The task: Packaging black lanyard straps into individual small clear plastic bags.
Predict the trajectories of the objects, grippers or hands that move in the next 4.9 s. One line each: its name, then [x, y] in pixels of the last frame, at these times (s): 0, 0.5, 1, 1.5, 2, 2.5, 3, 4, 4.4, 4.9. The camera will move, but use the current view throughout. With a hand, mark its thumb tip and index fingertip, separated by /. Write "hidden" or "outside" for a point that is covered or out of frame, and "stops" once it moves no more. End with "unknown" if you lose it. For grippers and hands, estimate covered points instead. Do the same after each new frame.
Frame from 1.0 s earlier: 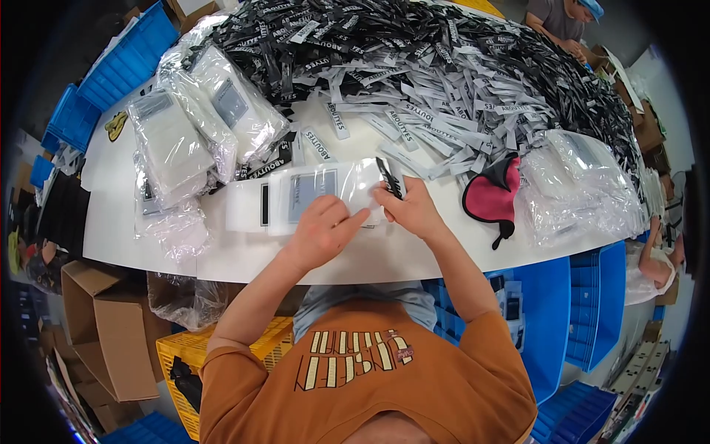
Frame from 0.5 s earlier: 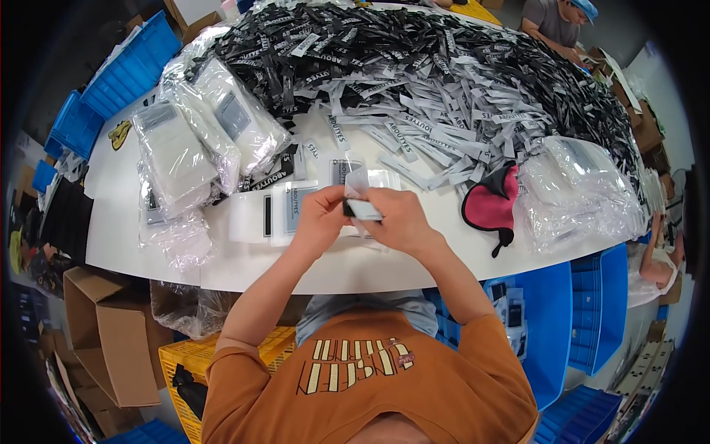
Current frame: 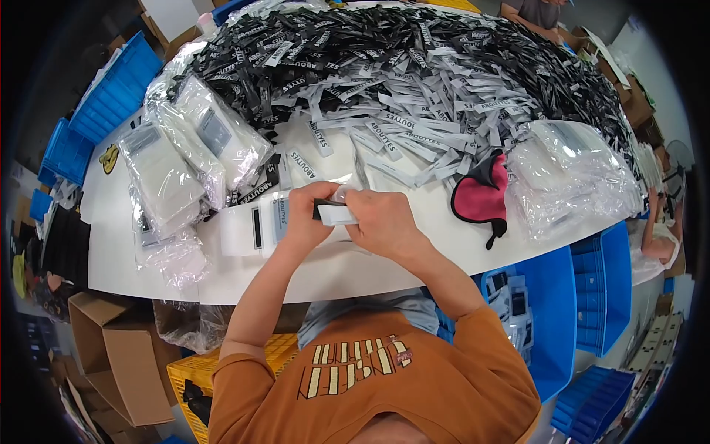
small clear plastic bag with grey label: [338, 184] [320, 127] [325, 149] [319, 180] [317, 228] [328, 250] [519, 296] hidden hidden hidden
bunch of black and grey lanyard straps: [336, 213] [356, 175] [331, 182] [303, 183] [315, 239] [325, 261] [516, 301] hidden hidden hidden
left hand: [338, 200]/[344, 190] [320, 175]/[339, 146] [327, 198]/[332, 158] [345, 217]/[356, 165] [331, 197]/[325, 200] [332, 222]/[332, 216] [313, 237]/[305, 224] [335, 251]/[334, 226] [333, 250]/[332, 225] [331, 247]/[331, 223]
right hand: [347, 219]/[354, 208] [350, 191]/[361, 174] [337, 197]/[342, 190] [353, 209]/[346, 203] [352, 208]/[346, 209] [350, 232]/[351, 228] [541, 247]/[544, 238] [360, 107]/[351, 100] [390, 145]/[389, 138] [362, 155]/[368, 143]

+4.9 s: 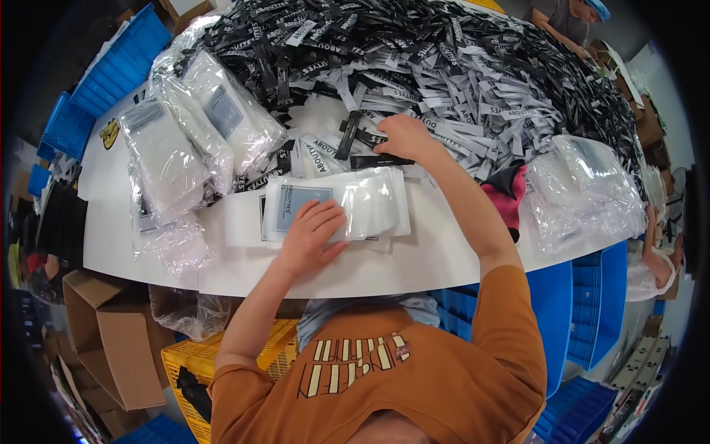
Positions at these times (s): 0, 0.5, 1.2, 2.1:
small clear plastic bag with grey label: [335, 205] [337, 206] [355, 186] [348, 141]
bunch of black and grey lanyard straps: [377, 140] [450, 190] [384, 218] [372, 192]
left hand: [341, 243]/[343, 219] [322, 217]/[325, 205] [370, 212]/[377, 208] [340, 176]/[361, 140]
right hand: [379, 148]/[386, 136] [426, 186]/[433, 188] [371, 219]/[380, 214] [367, 200]/[381, 180]

